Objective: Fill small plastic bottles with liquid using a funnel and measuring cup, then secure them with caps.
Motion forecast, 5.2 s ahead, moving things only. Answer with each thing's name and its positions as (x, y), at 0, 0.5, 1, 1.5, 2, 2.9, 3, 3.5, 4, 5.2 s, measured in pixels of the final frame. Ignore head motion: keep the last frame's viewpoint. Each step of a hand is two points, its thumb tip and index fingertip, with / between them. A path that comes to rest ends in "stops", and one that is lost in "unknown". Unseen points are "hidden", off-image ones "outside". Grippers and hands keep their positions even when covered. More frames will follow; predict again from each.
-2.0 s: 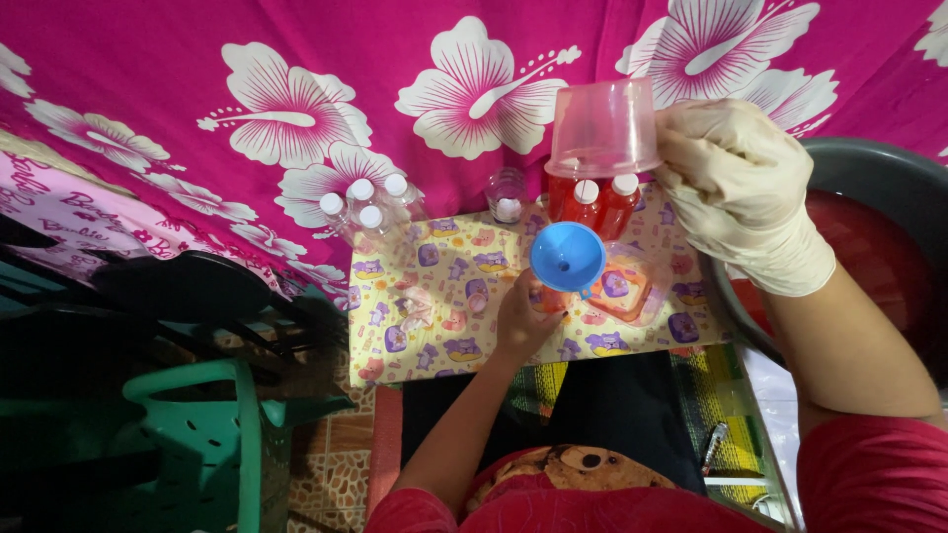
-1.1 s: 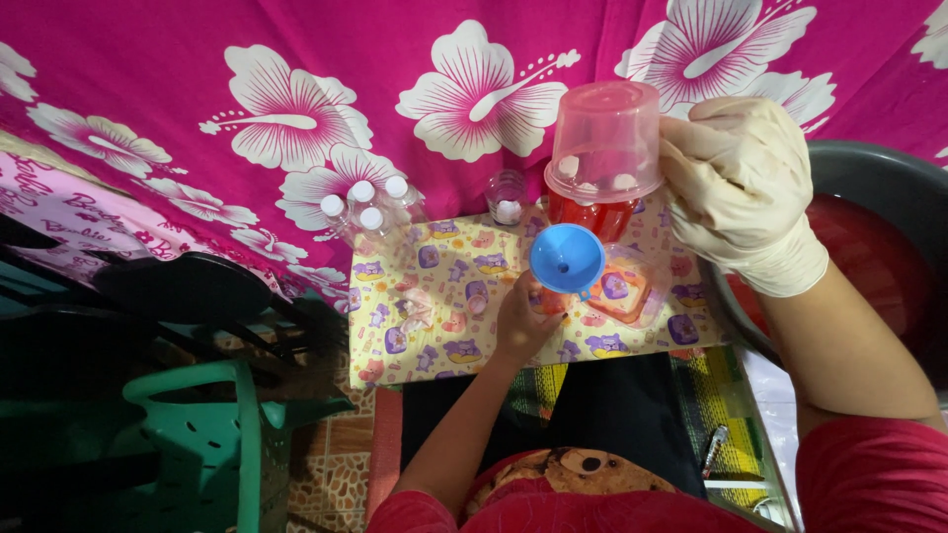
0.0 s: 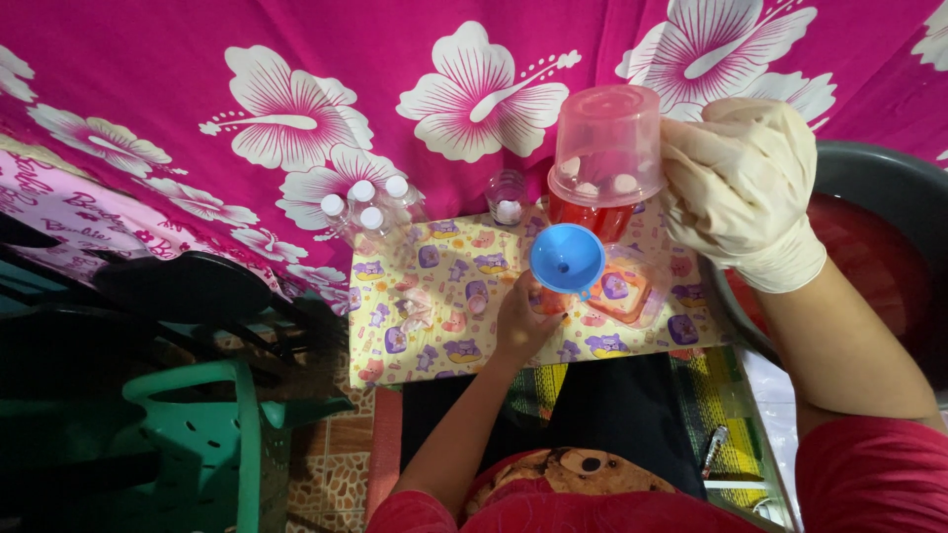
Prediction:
clear plastic measuring cup: (607, 144) (604, 139) (607, 136) (609, 133) (611, 130) (583, 176) (583, 187) (579, 209) stops
right hand: (667, 156)/(668, 150) (663, 165)/(665, 158) (662, 161)/(664, 153) (663, 159)/(668, 152) (670, 154)/(673, 155) (616, 184)/(635, 199) (613, 192)/(650, 211) (608, 221)/(646, 224) (610, 225)/(640, 226) (606, 220)/(635, 228)

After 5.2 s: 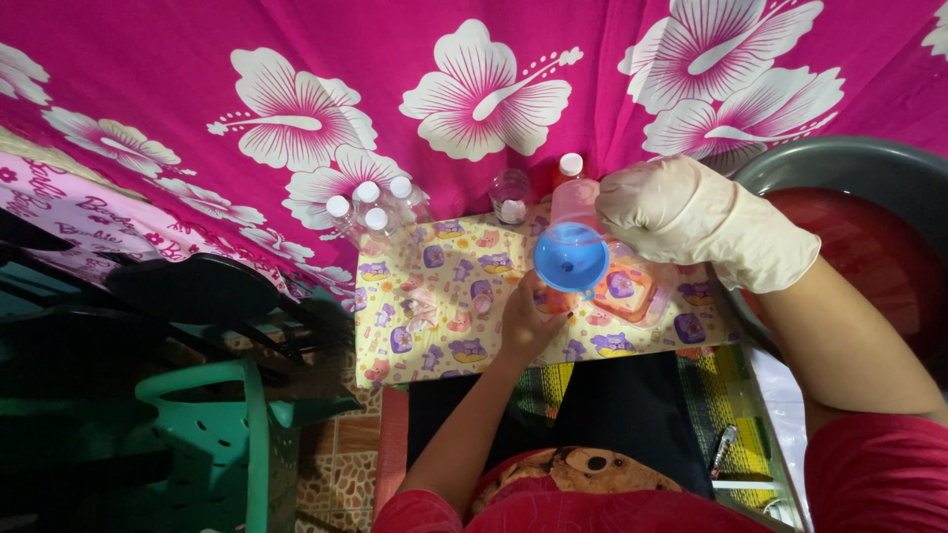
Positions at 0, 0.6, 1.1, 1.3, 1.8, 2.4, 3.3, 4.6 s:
clear plastic measuring cup: (576, 213) (584, 207) (793, 136) (817, 180) (797, 203) (788, 203) (799, 195) (799, 191)
right hand: (607, 220)/(636, 228) (619, 193)/(636, 211) (863, 127)/(838, 161) (846, 172)/(853, 185) (834, 207)/(823, 212) (804, 217)/(818, 221) (825, 201)/(819, 213) (819, 192)/(827, 198)

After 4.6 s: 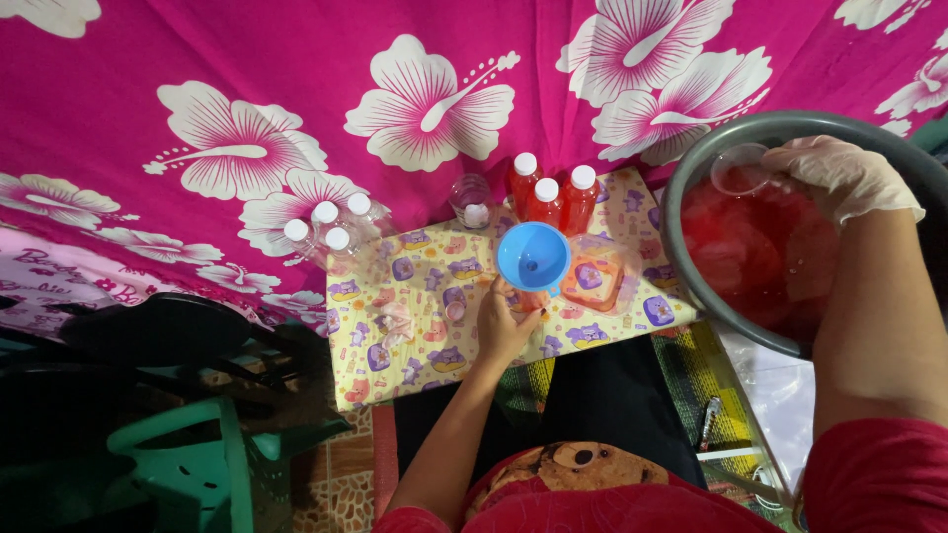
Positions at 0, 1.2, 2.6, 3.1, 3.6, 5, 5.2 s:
clear plastic measuring cup: (742, 169) (745, 169) (720, 200) (724, 196) (758, 184) (764, 158) (774, 153)
right hand: (761, 168)/(768, 173) (734, 167)/(759, 187) (739, 194)/(731, 207) (758, 206)/(756, 202) (737, 158)/(781, 183) (798, 170)/(815, 154) (801, 171)/(833, 161)

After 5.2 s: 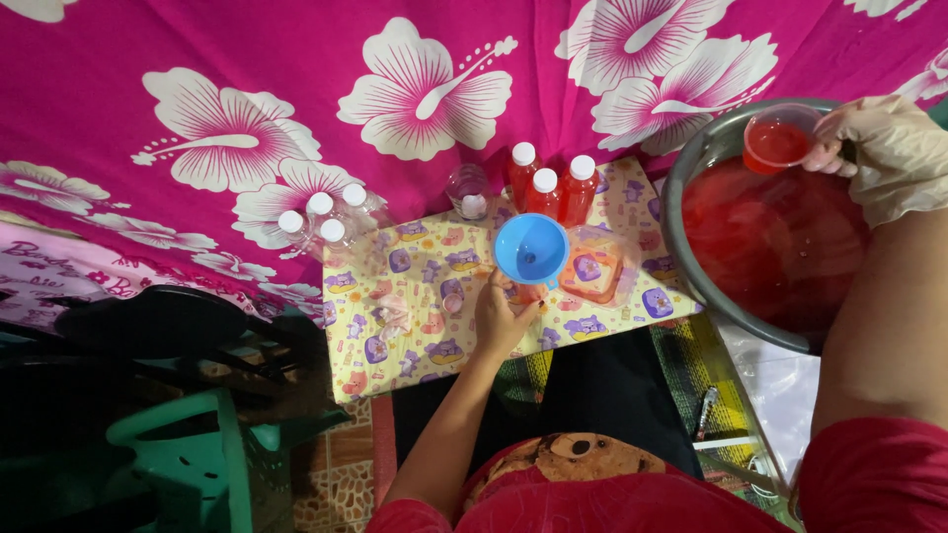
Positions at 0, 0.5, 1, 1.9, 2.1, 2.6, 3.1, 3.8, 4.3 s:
clear plastic measuring cup: (779, 139) (781, 141) (781, 140) (783, 113) (733, 118) (550, 185) (541, 213) stops
left hand: (540, 302)/(501, 264) (540, 302)/(503, 263) (539, 302)/(503, 263) (542, 301)/(505, 262) (544, 301)/(509, 263) (548, 304)/(516, 270) (544, 310)/(528, 290) (553, 308)/(527, 278) (556, 305)/(525, 272)
right hand: (807, 158)/(839, 148) (813, 157)/(830, 151) (809, 158)/(834, 141) (832, 129)/(826, 119) (776, 118)/(777, 117) (593, 196)/(582, 191) (567, 222)/(561, 212) (570, 214)/(565, 212) (568, 211)/(574, 219)

